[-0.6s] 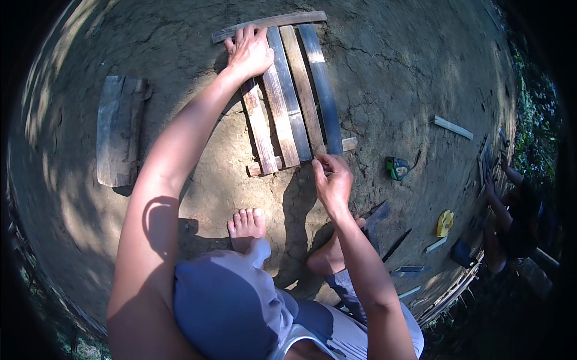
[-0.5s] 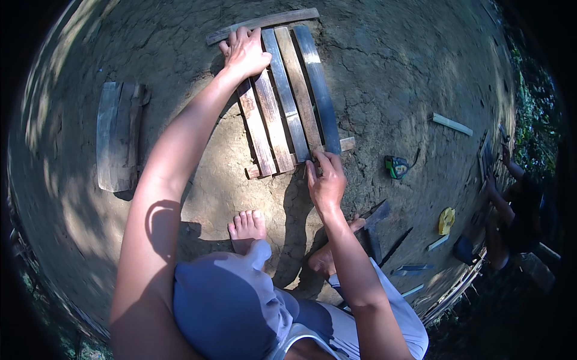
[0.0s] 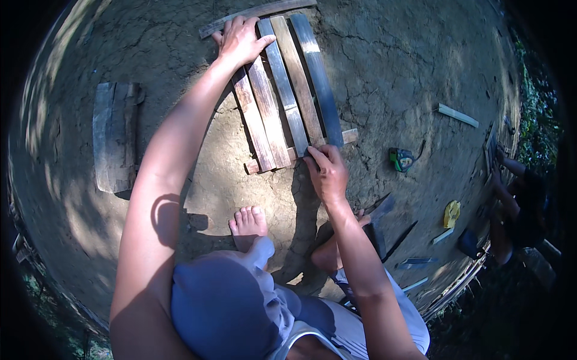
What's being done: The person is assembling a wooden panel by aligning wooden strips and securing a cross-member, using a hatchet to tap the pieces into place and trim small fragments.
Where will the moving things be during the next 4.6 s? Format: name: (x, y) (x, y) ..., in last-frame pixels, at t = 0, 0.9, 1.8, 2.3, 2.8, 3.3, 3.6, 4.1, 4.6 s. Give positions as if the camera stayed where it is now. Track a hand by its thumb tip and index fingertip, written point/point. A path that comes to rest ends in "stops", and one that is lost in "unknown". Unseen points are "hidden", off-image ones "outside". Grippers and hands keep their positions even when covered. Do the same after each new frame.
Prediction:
pale reddish-brown wooden strip: (268, 108) (263, 94) (266, 94) (266, 93) (267, 93) (265, 89) stops
left hand: (272, 38)/(256, 19) (249, 38)/(240, 27) (250, 36)/(243, 25) (251, 39)/(244, 28) (265, 33)/(258, 21) (263, 33)/(257, 22) (263, 33)/(257, 22) (263, 32)/(256, 17) (303, 141)/(305, 132)
right hand: (308, 159)/(311, 148) (293, 168)/(292, 153) (294, 166)/(293, 153) (293, 166)/(293, 153) (307, 165)/(310, 151) (307, 163)/(309, 151) (307, 163)/(309, 151) (313, 161)/(314, 149) (318, 161)/(322, 153)

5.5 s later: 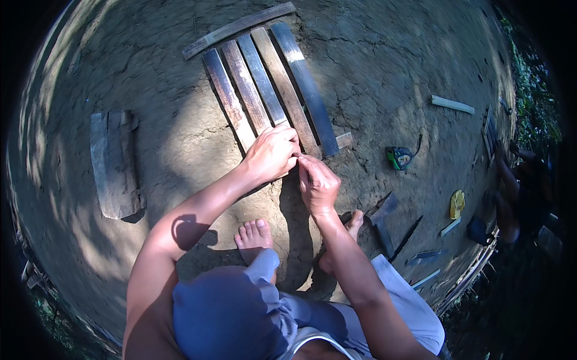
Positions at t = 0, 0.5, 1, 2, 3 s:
hatchet with broad blade: (380, 213) (380, 213) (384, 215) (327, 168) (341, 175)
left hand: (295, 158)/(294, 153) (294, 161)/(292, 156) (296, 161)/(297, 160) (293, 160)/(295, 156) (283, 128)/(281, 124)
right hand: (302, 163)/(302, 159) (343, 180)/(343, 166) (381, 243)/(391, 233) (321, 198)/(329, 174) (326, 201)/(339, 179)

